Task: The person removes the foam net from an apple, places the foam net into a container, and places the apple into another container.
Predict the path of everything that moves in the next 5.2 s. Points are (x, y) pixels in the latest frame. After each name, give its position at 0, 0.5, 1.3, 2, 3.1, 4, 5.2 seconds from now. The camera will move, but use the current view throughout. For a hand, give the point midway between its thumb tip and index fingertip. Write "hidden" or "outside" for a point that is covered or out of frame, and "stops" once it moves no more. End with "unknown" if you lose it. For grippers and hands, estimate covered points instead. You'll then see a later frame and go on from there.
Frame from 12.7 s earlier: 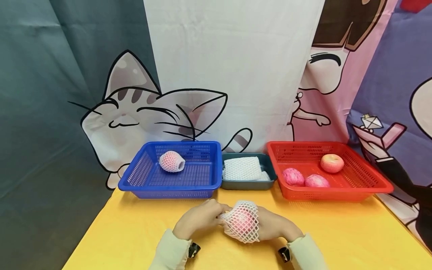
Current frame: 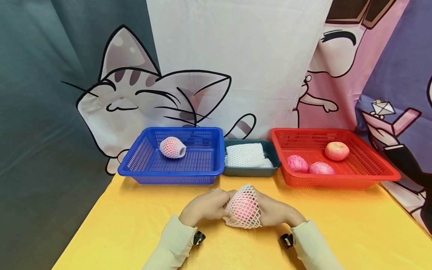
pink-red apple: (244, 208) (245, 207) (249, 204) (266, 191) (279, 188) (290, 171) (301, 159)
white foam net: (243, 207) (244, 206) (244, 206) (242, 203) (244, 196) (249, 173) (250, 157)
left hand: (236, 211) (238, 208) (234, 215) (231, 208) (232, 201) (239, 174) (239, 160)
right hand: (241, 212) (243, 209) (253, 203) (262, 193) (273, 191) (286, 171) (296, 159)

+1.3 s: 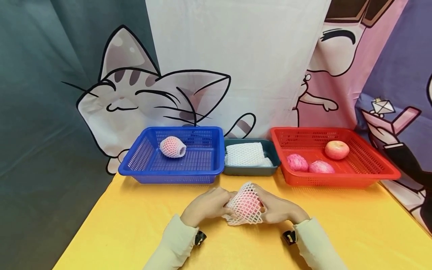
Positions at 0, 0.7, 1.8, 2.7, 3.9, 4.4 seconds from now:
pink-red apple: (249, 203) (266, 190) (279, 187) (290, 170) (300, 158) (306, 150)
white foam net: (244, 205) (242, 202) (244, 195) (248, 172) (250, 157) (250, 156)
left hand: (234, 214) (231, 207) (232, 200) (239, 174) (239, 159) (240, 153)
right hand: (253, 202) (262, 192) (273, 190) (285, 171) (296, 158) (302, 150)

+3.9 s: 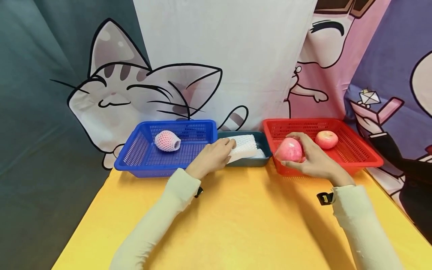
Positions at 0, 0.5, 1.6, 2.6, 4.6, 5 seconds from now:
pink-red apple: (290, 151) (295, 143) (302, 130) (306, 132) (303, 147) (307, 145)
white foam net: (242, 150) (240, 151) (249, 151) (250, 151) (243, 141) (248, 148)
left hand: (232, 153) (232, 147) (244, 142) (238, 158) (240, 159) (243, 155)
right hand: (285, 151) (291, 143) (300, 130) (306, 132) (304, 143) (304, 138)

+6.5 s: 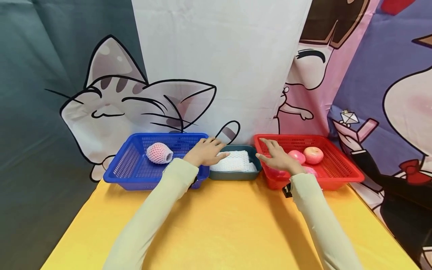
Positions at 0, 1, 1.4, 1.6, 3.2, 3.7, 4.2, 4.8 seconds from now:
left hand: (227, 150) (193, 142) (181, 144) (177, 145) unknown
right hand: (258, 147) (243, 164) (244, 169) (245, 171) (241, 185) (240, 189) stops

